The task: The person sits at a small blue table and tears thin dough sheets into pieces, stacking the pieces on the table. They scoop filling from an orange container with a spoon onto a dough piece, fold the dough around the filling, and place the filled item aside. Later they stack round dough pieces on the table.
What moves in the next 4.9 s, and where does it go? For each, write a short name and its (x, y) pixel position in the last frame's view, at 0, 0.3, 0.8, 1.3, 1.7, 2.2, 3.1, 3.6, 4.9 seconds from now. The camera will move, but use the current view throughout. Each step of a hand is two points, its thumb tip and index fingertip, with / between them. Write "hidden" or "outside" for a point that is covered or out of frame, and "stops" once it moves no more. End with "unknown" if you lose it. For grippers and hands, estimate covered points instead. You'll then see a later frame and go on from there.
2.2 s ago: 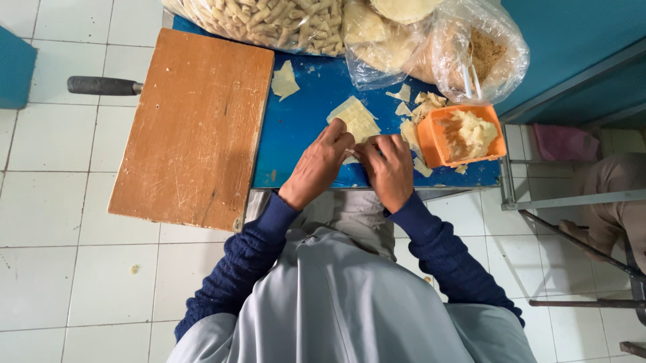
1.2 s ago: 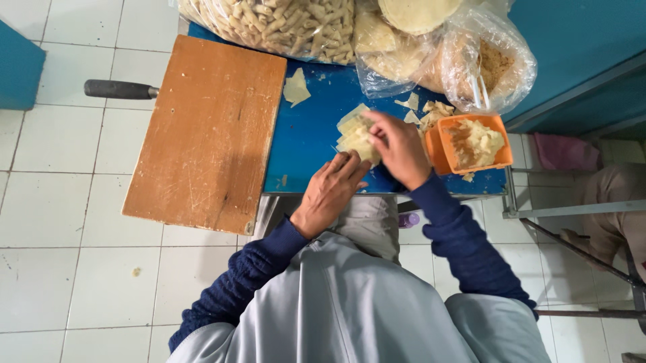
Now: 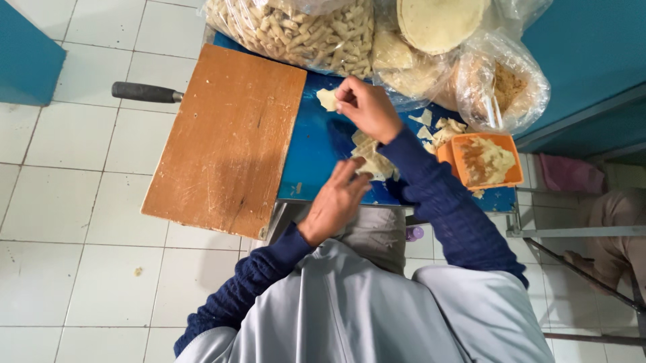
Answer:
white plastic spoon: (495, 108) (495, 108) (495, 108) (495, 108) (495, 108) (495, 108) (494, 105) (493, 104) (389, 171)
torn dough sheet piece: (328, 99) (370, 144) (370, 157) (398, 156) (371, 169) (376, 170) (376, 170) (376, 170) hidden
small ragged dough scrap: hidden hidden hidden (346, 175) (304, 155) stops
left hand: (367, 190)/(373, 177) (358, 154)/(349, 128) (364, 164)/(360, 158) (345, 173)/(346, 176) (341, 170)/(352, 155) (360, 176)/(363, 168) (363, 171)/(364, 165) (362, 173)/(364, 162) (353, 170)/(350, 165)
right hand: (336, 104)/(342, 99) (371, 147)/(367, 146) (374, 153)/(372, 144) (393, 150)/(396, 142) (373, 166)/(367, 153) (475, 123)/(468, 115) (504, 96)/(508, 100) (497, 113)/(502, 107) (403, 181)/(398, 173)

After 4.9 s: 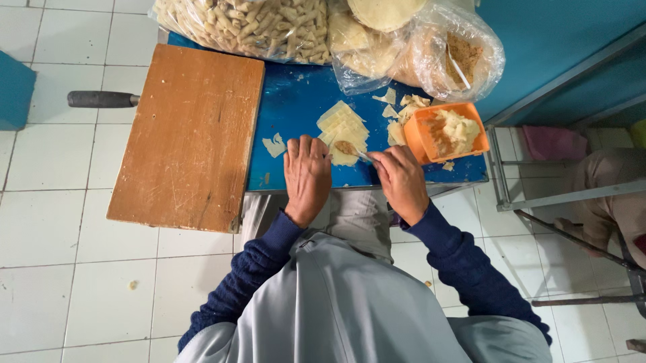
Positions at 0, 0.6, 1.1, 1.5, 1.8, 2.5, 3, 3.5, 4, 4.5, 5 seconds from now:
white plastic spoon: (361, 154) (406, 122) (461, 89) stops
left hand: (328, 158)/(323, 152) (335, 155)/(334, 148) (342, 165)/(339, 149) (339, 159)/(340, 149) (337, 159)/(340, 149) (336, 155)/(340, 151) (341, 158)/(341, 152) (338, 146)/(341, 145) (338, 149)/(339, 146) (339, 159)/(334, 141) (337, 153)/(339, 139)
right hand: (378, 163)/(371, 155) (424, 144)/(421, 132) (425, 119)/(418, 109) (374, 156)/(373, 146) (369, 150)/(371, 148) (357, 161)/(363, 145) (355, 152)/(357, 150) (351, 153)/(351, 146) (348, 151)/(350, 146) stops

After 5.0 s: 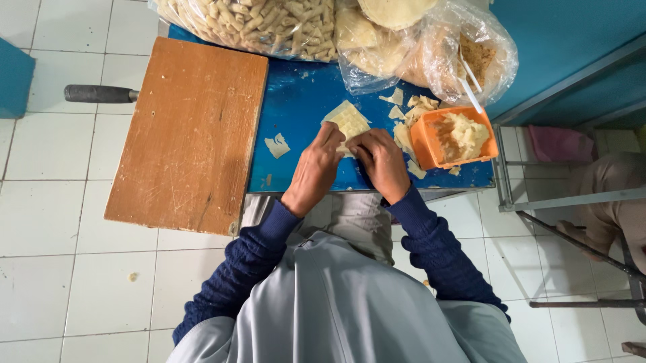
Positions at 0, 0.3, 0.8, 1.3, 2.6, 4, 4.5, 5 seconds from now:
white plastic spoon: (470, 95) (470, 95) (470, 95) (470, 95) (470, 95) (478, 87) (367, 146) (368, 145)
thin dough wrapper: (345, 147) (347, 147) (350, 143) (346, 128) hidden hidden hidden hidden
left hand: (341, 153)/(343, 139) (341, 148)/(341, 146) (345, 147)/(343, 141) (349, 167)/(349, 145) (356, 174)/(360, 148) (347, 170)/(354, 151) (330, 150)/(320, 143) (329, 147)/(328, 142)
right hand: (354, 146)/(354, 144) (354, 148)/(355, 143) (359, 148)/(353, 138) (369, 139)/(355, 114) outside (488, 102)/(487, 94) (383, 151)/(379, 144) (388, 150)/(381, 143)

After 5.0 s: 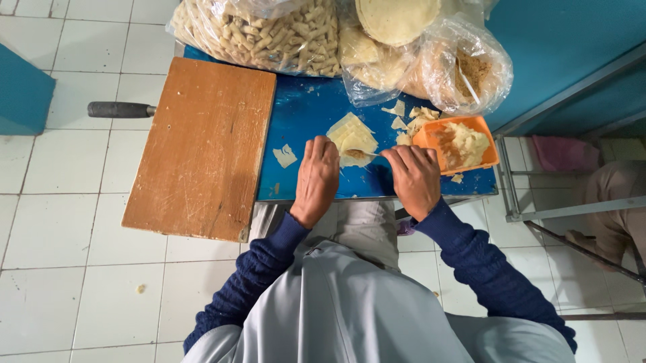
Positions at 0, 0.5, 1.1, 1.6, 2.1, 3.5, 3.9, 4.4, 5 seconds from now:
white plastic spoon: (371, 154) (367, 157) (474, 80) (465, 99) stops
left hand: (334, 157)/(333, 153) (338, 149)/(335, 147) (349, 156)/(343, 145) (346, 159)/(350, 149) (344, 159)/(351, 149) (349, 153)/(348, 148) (346, 147)/(346, 145) (348, 155)/(347, 142) (348, 153)/(347, 144)
right hand: (391, 160)/(384, 152) (389, 162)/(381, 155) (484, 87)/(483, 79) (386, 170)/(376, 164) (364, 165)/(366, 149) (359, 150)/(356, 147) (357, 152)/(358, 146) (358, 148)/(359, 146) (358, 146)/(359, 144)

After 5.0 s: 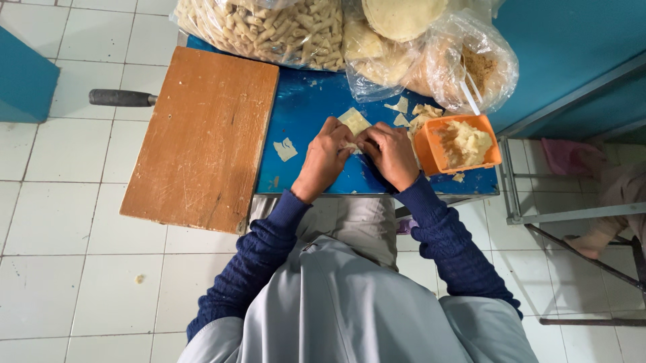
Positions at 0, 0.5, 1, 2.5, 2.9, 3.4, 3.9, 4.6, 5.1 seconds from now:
white plastic spoon: (469, 98) (469, 98) (469, 98) hidden (469, 100) (474, 96) (480, 92) (374, 140) (378, 140)
left hand: (350, 149)/(349, 140) (344, 147)/(347, 138) (350, 140)/(348, 139) (342, 168)/(352, 146) (334, 168)/(349, 146) (331, 168)/(347, 146) (332, 148)/(338, 139) (338, 146)/(332, 140) (343, 142)/(339, 136)
right hand: (359, 143)/(360, 140) (358, 144)/(360, 141) (368, 148)/(361, 137) outside (476, 98)/(482, 96) (485, 108)/(481, 98) (496, 108)/(489, 99) (395, 140)/(388, 138) (400, 141)/(393, 139)

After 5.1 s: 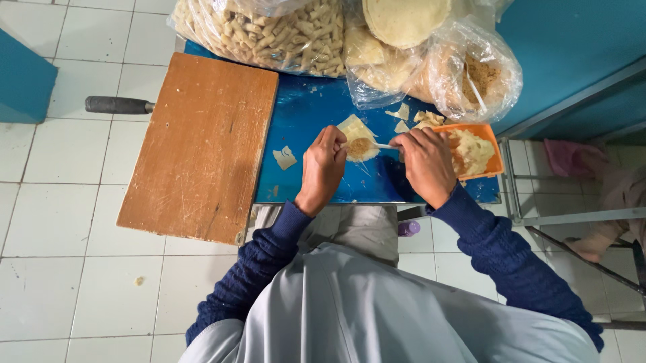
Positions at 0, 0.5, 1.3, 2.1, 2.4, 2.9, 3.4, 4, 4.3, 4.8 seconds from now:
white plastic spoon: (378, 146) (480, 119) (475, 104) stops
thin dough wrapper: (357, 142) (359, 143) (359, 140) (356, 138) (356, 141) (354, 143) (353, 143) (353, 134) (352, 123) (376, 80)
left hand: (343, 147)/(339, 142) (349, 162)/(348, 140) (347, 146)/(349, 140) (344, 140)/(349, 137) (347, 144)/(349, 141) (347, 140)/(347, 137) (342, 143)/(348, 135) (344, 141)/(343, 130) (341, 142)/(333, 126) (342, 132)/(338, 126)
right hand: (401, 147)/(394, 145) (501, 132)/(496, 126) (373, 162)/(380, 147) (362, 140)/(362, 133) (361, 144)/(358, 139) (358, 142)/(359, 137) (358, 141)/(359, 136) (370, 146)/(362, 131) (372, 126)/(357, 106) (379, 83)/(380, 63)

